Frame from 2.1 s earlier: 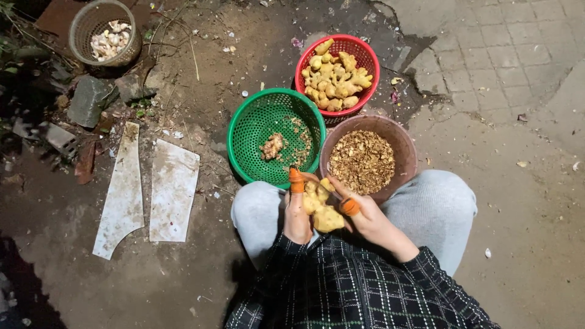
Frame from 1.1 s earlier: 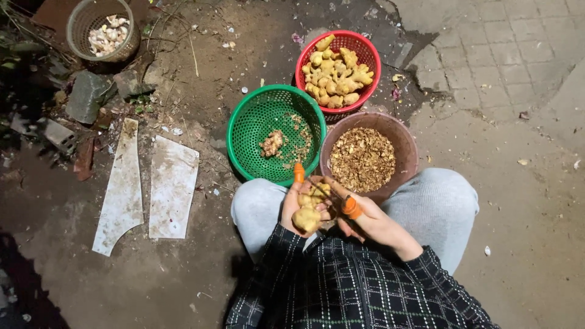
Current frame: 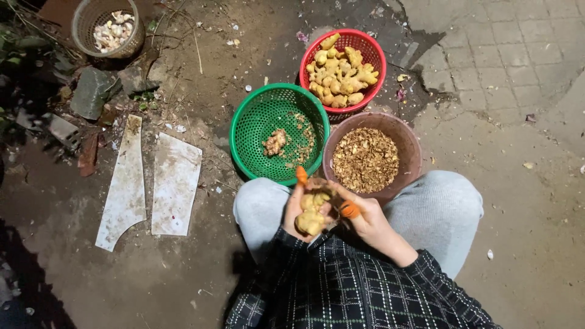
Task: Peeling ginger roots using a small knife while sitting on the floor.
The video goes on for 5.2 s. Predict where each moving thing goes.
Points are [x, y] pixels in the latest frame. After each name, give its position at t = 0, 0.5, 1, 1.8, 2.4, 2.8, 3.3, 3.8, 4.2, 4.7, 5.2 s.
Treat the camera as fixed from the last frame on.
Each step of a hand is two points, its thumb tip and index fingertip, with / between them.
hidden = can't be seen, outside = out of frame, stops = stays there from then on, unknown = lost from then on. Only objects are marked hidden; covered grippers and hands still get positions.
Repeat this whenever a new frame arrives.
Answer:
knobby yellow ginger root: [313, 213] [316, 205] [316, 205] [317, 207] [315, 207] [314, 199] [321, 213] [309, 186] [313, 192] [312, 195] [317, 200]
small knife with green handle: [335, 200] [317, 199] [337, 201] [333, 199] [324, 199] [338, 203] [335, 185] [308, 217] [313, 212] [317, 215] [327, 199]
left hand: [298, 166]/[327, 185] [293, 177]/[316, 181] [302, 179]/[321, 181] [295, 175]/[312, 185] [293, 183]/[321, 192] [303, 174]/[307, 211] [313, 179]/[324, 190] [304, 170]/[321, 156] [306, 168]/[324, 166] [296, 164]/[324, 166] [287, 174]/[317, 168]
right hand: [343, 208]/[332, 183] [336, 214]/[330, 178] [349, 211]/[332, 175] [343, 209]/[330, 179] [339, 211]/[326, 179] [350, 205]/[328, 187] [349, 196]/[332, 193] [326, 234]/[315, 199] [330, 230]/[313, 200] [332, 230]/[335, 175] [338, 218]/[334, 183]

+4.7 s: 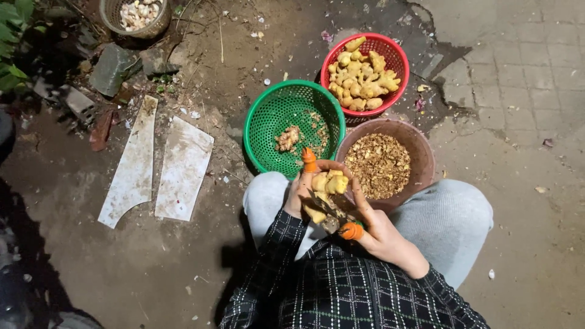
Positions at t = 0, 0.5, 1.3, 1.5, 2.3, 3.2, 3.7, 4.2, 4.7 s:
knobby yellow ginger root: [324, 193] [331, 197] [324, 191] [326, 174] [330, 184] [328, 181] [325, 181] [325, 174] [319, 172]
small knife with green handle: [330, 212] [340, 198] [343, 204] [339, 179] [344, 201] [335, 218] [343, 200] [341, 210] [321, 200]
left hand: [311, 161]/[338, 166] [304, 169]/[333, 166] [292, 163]/[337, 178] [305, 173]/[329, 174] [314, 164]/[332, 147] [285, 157]/[332, 154] [305, 158]/[324, 154] [299, 154]/[314, 148] [293, 155]/[302, 154]
right hand: [344, 228]/[351, 174] [350, 218]/[348, 183] [349, 207]/[342, 173] [359, 198]/[344, 181] [352, 213]/[337, 183] [341, 224]/[341, 172] [348, 212]/[338, 182] [335, 215]/[345, 168] [338, 218]/[338, 177]

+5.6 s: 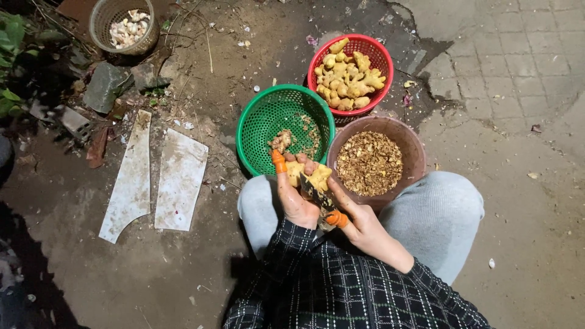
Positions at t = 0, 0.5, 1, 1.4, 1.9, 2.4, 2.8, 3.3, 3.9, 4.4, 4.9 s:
knobby yellow ginger root: [308, 175] [316, 179] [318, 176] [313, 179] [312, 179] [313, 182] [322, 181] [324, 177] [320, 187] [321, 192] [323, 181]
small knife with green handle: [317, 196] [351, 175] [319, 189] [323, 185] [319, 188] [326, 188] [330, 196] [323, 189] [332, 192] [338, 182] [319, 193]
left hand: [276, 163]/[290, 161] [282, 161]/[296, 159] [278, 164]/[295, 166] [277, 168]/[293, 172] [274, 167]/[289, 174] [280, 169]/[296, 177] [290, 166]/[307, 175] [305, 170]/[313, 168] [301, 173]/[315, 175] [307, 170]/[319, 176] [312, 178]/[318, 171]
right hand: [332, 216]/[329, 180] [359, 193]/[350, 169] [333, 212]/[329, 181] [338, 203]/[331, 180] [332, 210]/[330, 177] [336, 206]/[332, 182] [335, 204]/[343, 164] [333, 207]/[346, 166] [338, 204]/[343, 161] [352, 200]/[341, 179] [332, 212]/[341, 171]

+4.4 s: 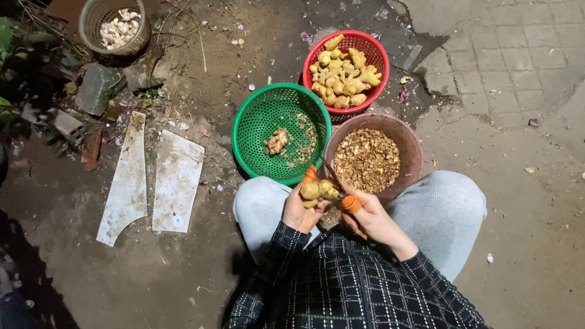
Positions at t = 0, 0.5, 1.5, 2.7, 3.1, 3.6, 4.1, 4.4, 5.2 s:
small knife with green handle: [335, 180] [316, 192] [318, 188] [344, 174] [335, 200] [321, 209] [317, 202] [338, 196] [323, 204]
left hand: [303, 169]/[315, 175] [309, 177]/[315, 170] [295, 174]/[309, 176] [294, 185]/[305, 191] [297, 187]/[304, 188] [288, 186]/[304, 191] [283, 190]/[300, 192] [285, 195]/[301, 194] [291, 158]/[305, 171]
right hand: [349, 198]/[338, 177] [329, 210]/[337, 169] [340, 206]/[334, 166] [359, 198]/[341, 180] [347, 204]/[326, 182] [336, 229]/[326, 185] [334, 224]/[326, 179] [341, 204]/[325, 174] [339, 219]/[325, 175]

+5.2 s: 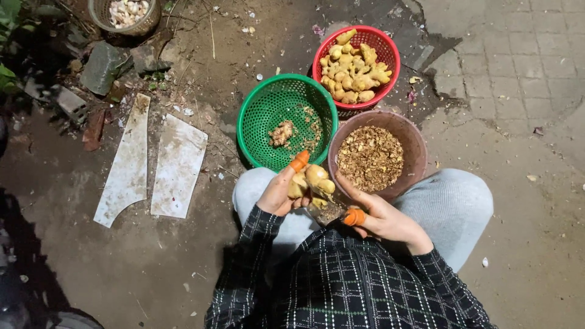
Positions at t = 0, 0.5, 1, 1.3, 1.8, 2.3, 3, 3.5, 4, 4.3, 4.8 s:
knobby yellow ginger root: [312, 184] [321, 195] [318, 189] [315, 182] [315, 181] [319, 184] [317, 177] [318, 182] [318, 175] stops
small knife with green handle: [329, 200] [332, 193] [337, 180] [330, 199] [328, 202] [331, 188] [329, 192] [365, 177] [334, 196] [334, 197] [331, 192]
left hand: [297, 153]/[311, 167] [302, 173]/[316, 182] [300, 165]/[313, 175] [292, 155]/[321, 166] [302, 151]/[325, 164] [283, 159]/[325, 167] [297, 151]/[322, 162] [283, 162]/[317, 163] [298, 149]/[325, 166] [298, 145]/[325, 162] [296, 148]/[322, 158]
right hand: [344, 216]/[332, 171] [347, 205]/[336, 174] [357, 198]/[335, 186] [341, 216]/[335, 176] [346, 219]/[337, 180] [347, 208]/[346, 171] [345, 214]/[339, 175] [368, 196]/[368, 154] [352, 213]/[343, 172] [351, 215]/[342, 176] [348, 212]/[341, 174]

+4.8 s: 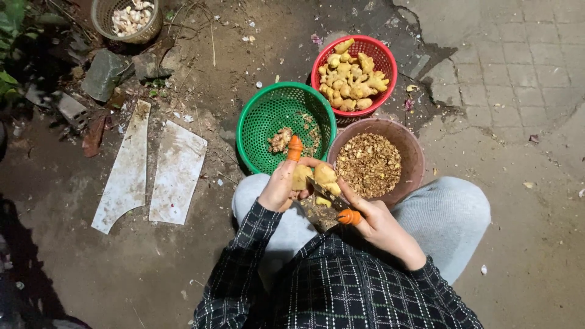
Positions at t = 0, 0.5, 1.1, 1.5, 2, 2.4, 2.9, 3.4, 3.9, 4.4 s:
small knife with green handle: [329, 196] [336, 199] [334, 192] [342, 195] [324, 207] [324, 204] [328, 198] [344, 197] [346, 204] [330, 193]
left hand: [294, 153]/[320, 164] [282, 160]/[319, 166] [282, 164]/[321, 171] [296, 167]/[320, 171] [303, 162]/[325, 165] [309, 167]/[332, 171] [300, 171]/[310, 169] [298, 170]/[314, 177] [293, 172]/[314, 170] [288, 175]/[311, 168]
right hand: [345, 217]/[338, 179] [349, 212]/[353, 170] [344, 207]/[342, 169] [350, 208]/[341, 171] [338, 226]/[334, 177] [337, 221]/[335, 178] [338, 213]/[337, 179] [349, 204]/[345, 163] [356, 212]/[336, 178] [344, 211]/[336, 175]

